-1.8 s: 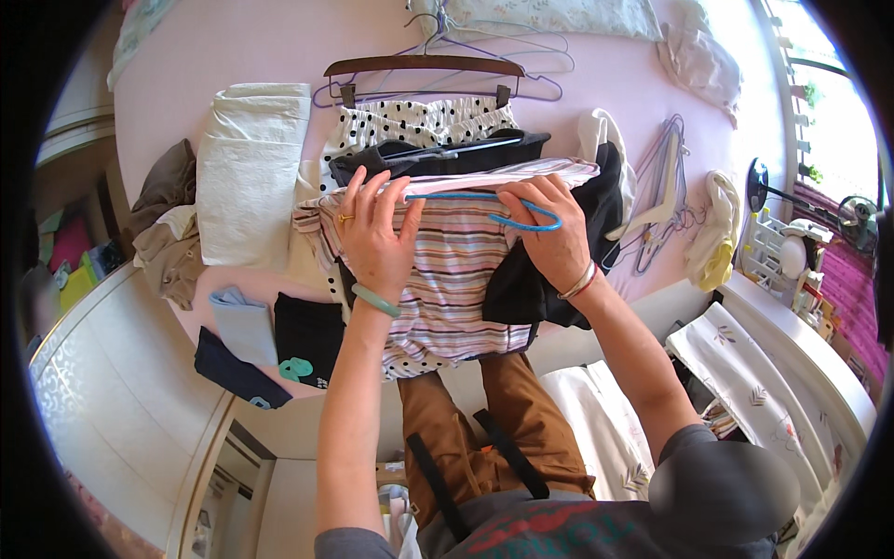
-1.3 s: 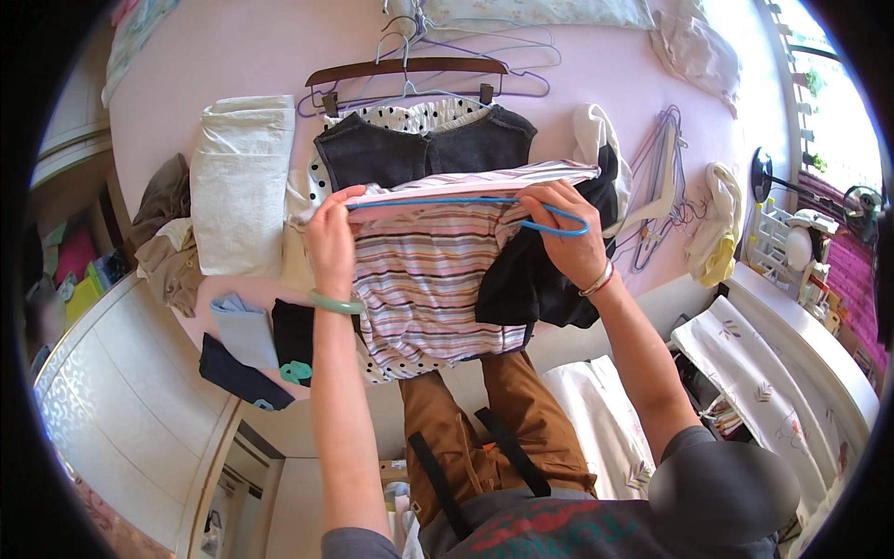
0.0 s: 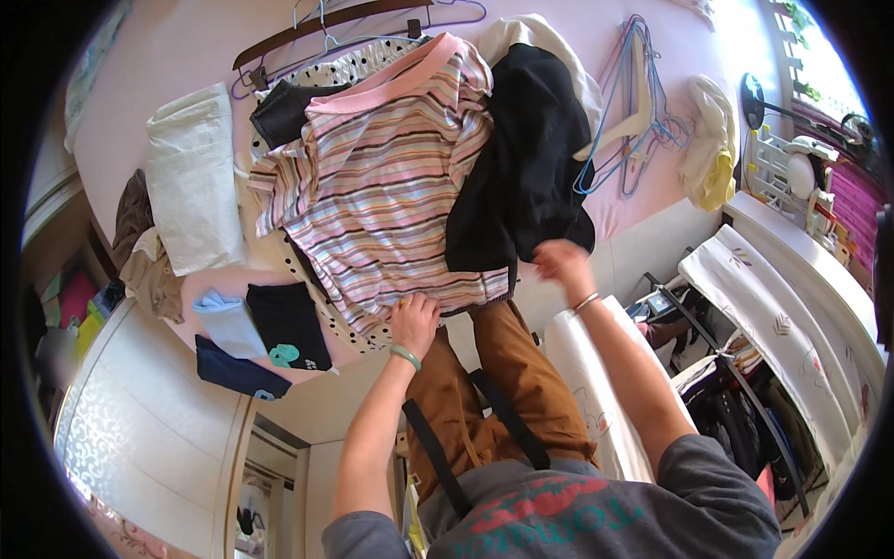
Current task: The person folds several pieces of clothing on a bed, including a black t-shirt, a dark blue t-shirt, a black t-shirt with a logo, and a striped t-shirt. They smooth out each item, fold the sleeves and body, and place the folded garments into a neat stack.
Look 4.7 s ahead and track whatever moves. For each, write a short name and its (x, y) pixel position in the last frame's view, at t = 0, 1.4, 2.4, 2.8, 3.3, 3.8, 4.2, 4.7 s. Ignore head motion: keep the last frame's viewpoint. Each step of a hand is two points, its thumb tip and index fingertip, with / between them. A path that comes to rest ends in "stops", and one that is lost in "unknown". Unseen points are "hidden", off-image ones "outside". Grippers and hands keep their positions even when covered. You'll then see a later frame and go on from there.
pink striped t-shirt: (384, 196) (487, 414) (553, 549) (406, 465) (506, 448) (440, 499) (518, 545) (421, 447)
left hand: (438, 312)/(433, 305) (517, 541)/(519, 524) outside (248, 400)/(286, 376) (226, 425)/(242, 400) outside/(571, 542) outside (256, 507)/(306, 462)
right hand: (547, 242)/(539, 249) (502, 341)/(474, 350) (496, 458)/(444, 464) (525, 471)/(502, 459) (803, 363)/(783, 358) (443, 450)/(431, 439) (470, 435)/(444, 418) (481, 408)/(459, 380)

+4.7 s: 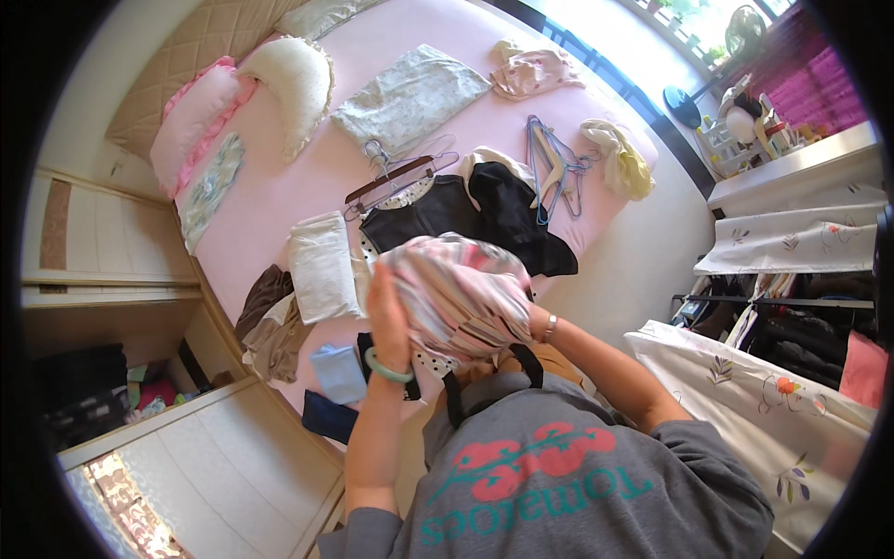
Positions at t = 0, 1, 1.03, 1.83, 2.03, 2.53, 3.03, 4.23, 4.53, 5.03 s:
pink striped t-shirt: (458, 293) (475, 324) (474, 322) (495, 290) (494, 283) (443, 261) (447, 297) (446, 248) (484, 238) (585, 186)
left hand: (379, 271)/(404, 260) (461, 316)/(467, 318) (457, 316)/(464, 318) (465, 280)/(454, 263) (457, 265)/(455, 249) (337, 240)/(349, 215) (365, 296)/(387, 273) (432, 223)/(425, 229) (512, 239)/(449, 170) (510, 253)/(496, 230)
right hand: (493, 294)/(480, 289) (508, 297)/(497, 276) (509, 294)/(497, 269) (468, 266)/(474, 272) (478, 255)/(488, 256) (538, 219)/(532, 210) (534, 263)/(514, 259) (467, 246)/(475, 216) (507, 220)/(509, 178) (667, 89)/(664, 73)

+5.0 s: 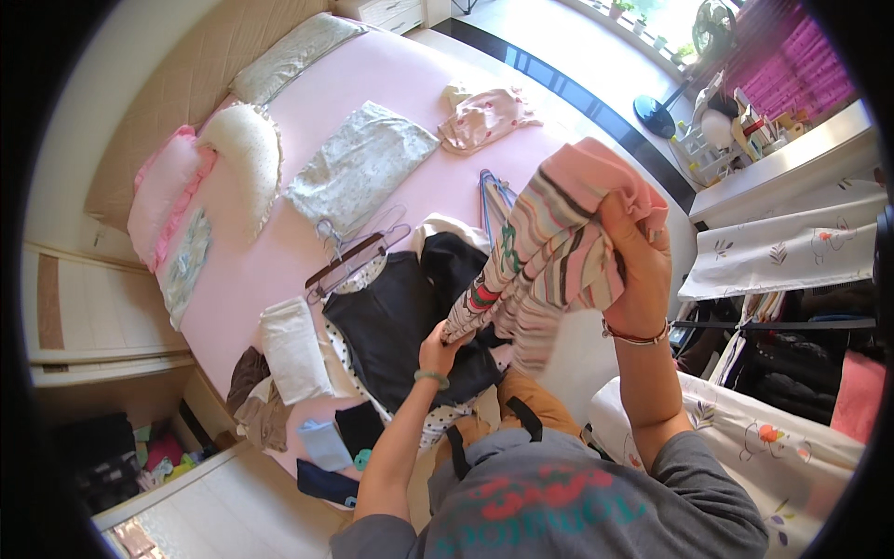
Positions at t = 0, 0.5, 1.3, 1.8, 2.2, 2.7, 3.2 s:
pink striped t-shirt: (548, 252) (518, 193) (510, 133) stops
black sleeveless top: (398, 328) (398, 328) (398, 328) (402, 321) (397, 336) (410, 342) (422, 345)
pale blue hanger: hidden hidden hidden (353, 265) (350, 278) (383, 299) (407, 301)
left hand: (467, 338)/(453, 314) (494, 155)/(523, 148) (398, 173)/(410, 173) (371, 314)/(374, 313) (347, 303)/(335, 301) (360, 315)/(355, 312) (374, 311)/(370, 307)
right hand: (605, 203)/(603, 174) (559, 151)/(555, 137) (459, 192)/(457, 188) (403, 262)/(400, 256) (377, 282)/(378, 281) (411, 299)/(411, 296) (428, 305)/(438, 300)

